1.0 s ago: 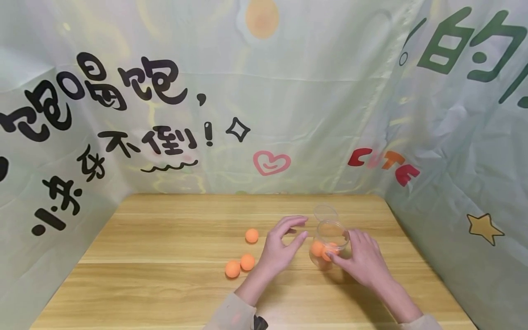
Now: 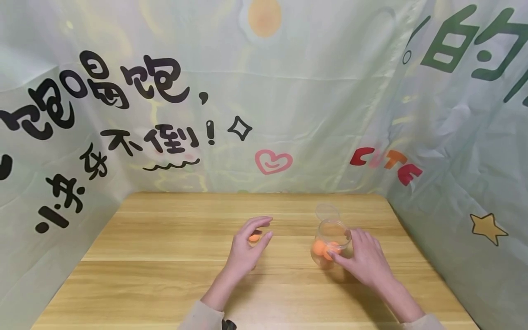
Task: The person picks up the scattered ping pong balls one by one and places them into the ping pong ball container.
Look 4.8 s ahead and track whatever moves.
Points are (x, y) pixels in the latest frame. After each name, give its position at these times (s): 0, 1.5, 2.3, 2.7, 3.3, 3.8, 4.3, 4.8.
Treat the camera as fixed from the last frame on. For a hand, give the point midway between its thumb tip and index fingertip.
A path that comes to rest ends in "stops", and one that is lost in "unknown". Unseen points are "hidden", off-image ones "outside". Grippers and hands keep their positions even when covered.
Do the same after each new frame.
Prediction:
orange ping pong ball: (234, 268) (234, 268) (235, 267) (234, 266) (233, 260) (234, 249) (237, 241) (244, 235)
left hand: (277, 228) (244, 254) (243, 267) (242, 267) (240, 261) (239, 251) (242, 242) (250, 235)

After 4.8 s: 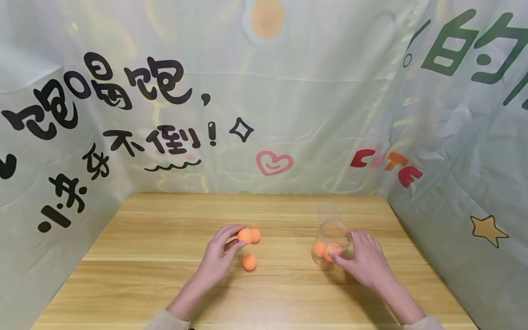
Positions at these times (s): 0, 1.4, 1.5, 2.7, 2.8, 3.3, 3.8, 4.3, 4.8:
orange ping pong ball: (245, 236) (279, 225) (282, 225) (317, 224) (320, 224) (329, 227) (332, 230) (330, 238) (330, 238)
left hand: (251, 236) (284, 226) (288, 226) (324, 226) (326, 226) (337, 229) stops

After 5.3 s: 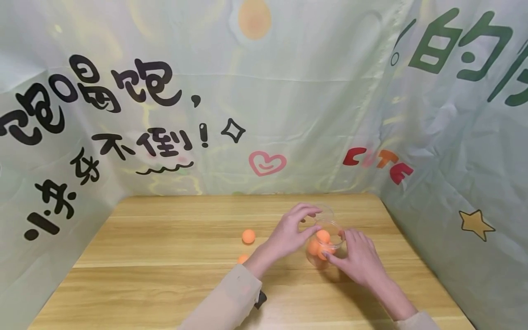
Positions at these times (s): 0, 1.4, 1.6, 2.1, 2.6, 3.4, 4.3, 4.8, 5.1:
orange ping pong ball: (243, 260) (243, 260) (243, 260) (243, 260) (243, 260) (243, 262) (244, 261) (249, 255) (254, 253)
left hand: (328, 220) (275, 232) (269, 235) (257, 251) (251, 261) (250, 264) (251, 260) (256, 255) (261, 253)

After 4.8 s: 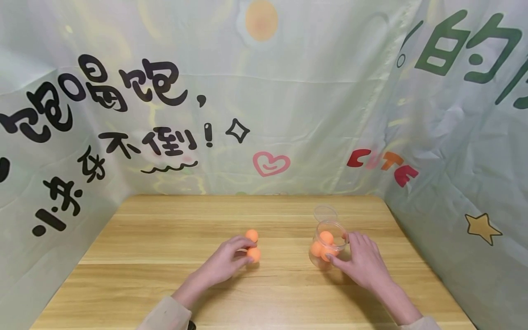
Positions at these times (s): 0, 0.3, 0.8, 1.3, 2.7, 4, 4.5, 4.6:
orange ping pong ball: (253, 255) (258, 252) (266, 249) (278, 247) (316, 228) (327, 240) stops
left hand: (259, 255) (264, 253) (273, 251) (284, 248) (321, 229) (339, 230) (333, 227) (331, 225)

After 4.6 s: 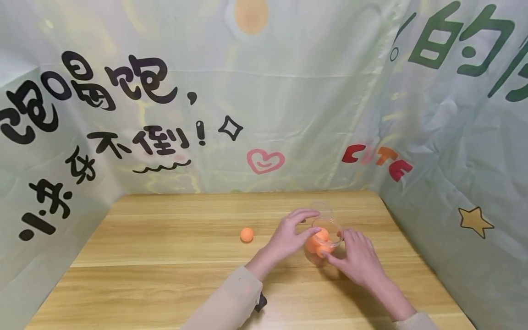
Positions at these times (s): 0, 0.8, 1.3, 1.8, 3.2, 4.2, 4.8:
left hand: (326, 222) (293, 215) (271, 216) (258, 222) (256, 234) (257, 234) (263, 231)

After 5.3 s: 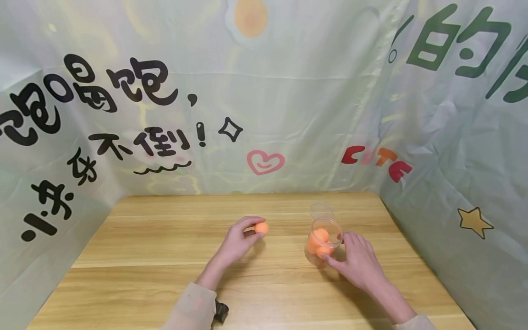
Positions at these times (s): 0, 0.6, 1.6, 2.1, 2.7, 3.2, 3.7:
orange ping pong ball: (262, 228) (273, 227) (295, 223) (307, 225) (320, 227) (328, 229) (333, 239)
left hand: (269, 229) (281, 227) (304, 224) (316, 226) (327, 226) (334, 229) (336, 228)

